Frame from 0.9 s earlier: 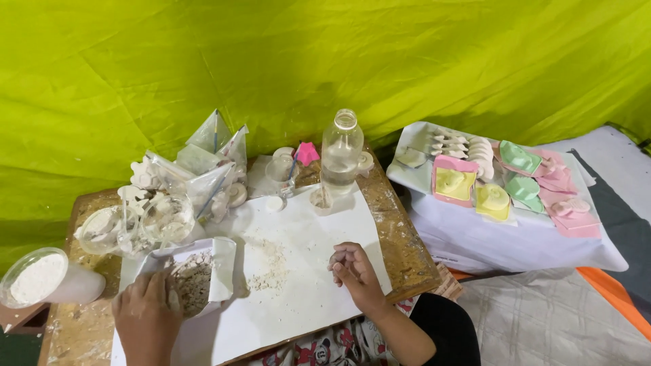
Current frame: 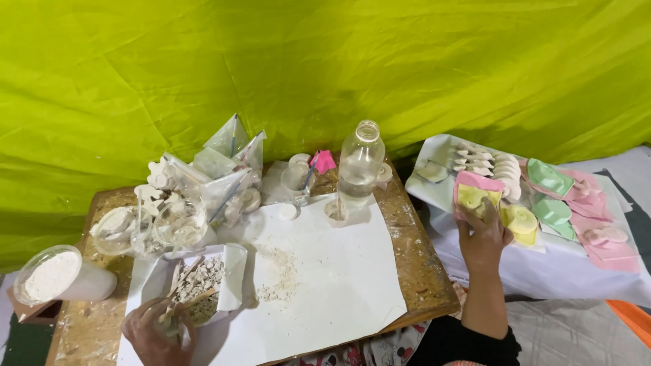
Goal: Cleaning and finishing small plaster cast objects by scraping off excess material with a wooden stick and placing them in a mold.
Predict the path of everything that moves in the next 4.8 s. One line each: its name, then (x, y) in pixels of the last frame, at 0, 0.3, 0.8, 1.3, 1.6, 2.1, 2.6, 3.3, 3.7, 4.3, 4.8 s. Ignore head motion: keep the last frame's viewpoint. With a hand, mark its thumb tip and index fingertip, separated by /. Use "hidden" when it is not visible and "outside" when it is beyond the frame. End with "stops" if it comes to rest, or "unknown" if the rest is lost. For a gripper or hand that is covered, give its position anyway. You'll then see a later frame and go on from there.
stacked pink and yellow molds: (478, 194) (472, 199) (471, 198) (476, 196) (477, 195) (439, 226) (329, 274) (341, 269) (331, 274) (328, 279) (326, 275)
left hand: (181, 309)/(161, 304) (182, 308)/(162, 303) (176, 310)/(158, 300) (174, 305)/(163, 303) (171, 306)/(167, 305) (178, 314)/(163, 308) (192, 320)/(180, 316) (309, 290)/(320, 259) (309, 271)/(320, 250) (302, 260)/(317, 258) (298, 254)/(314, 247)
right hand: (457, 220)/(460, 207) (460, 217)/(466, 214) (459, 223)/(455, 206) (457, 215)/(457, 200) (460, 217)/(460, 198) (458, 243)/(451, 230) (357, 276)/(349, 264) (373, 274)/(362, 258) (368, 273)/(357, 260) (358, 273)/(353, 264) (355, 274)/(352, 261)

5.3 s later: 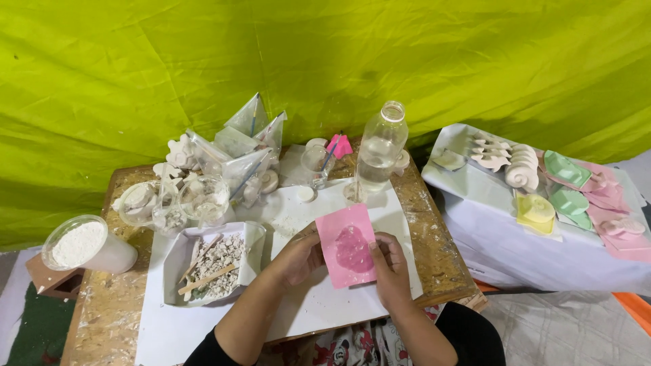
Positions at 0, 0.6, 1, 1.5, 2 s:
stacked pink and yellow molds: (349, 245) (345, 246) (345, 247) (349, 261) (347, 264)
left hand: (327, 234)/(340, 226) (326, 236)/(334, 223) (326, 234)/(329, 226) (332, 254)/(334, 246) (334, 245)/(327, 242)
right hand: (372, 248)/(368, 238) (369, 252)/(368, 249) (366, 257)/(369, 256) (360, 269)/(364, 258) (356, 280)/(355, 272)

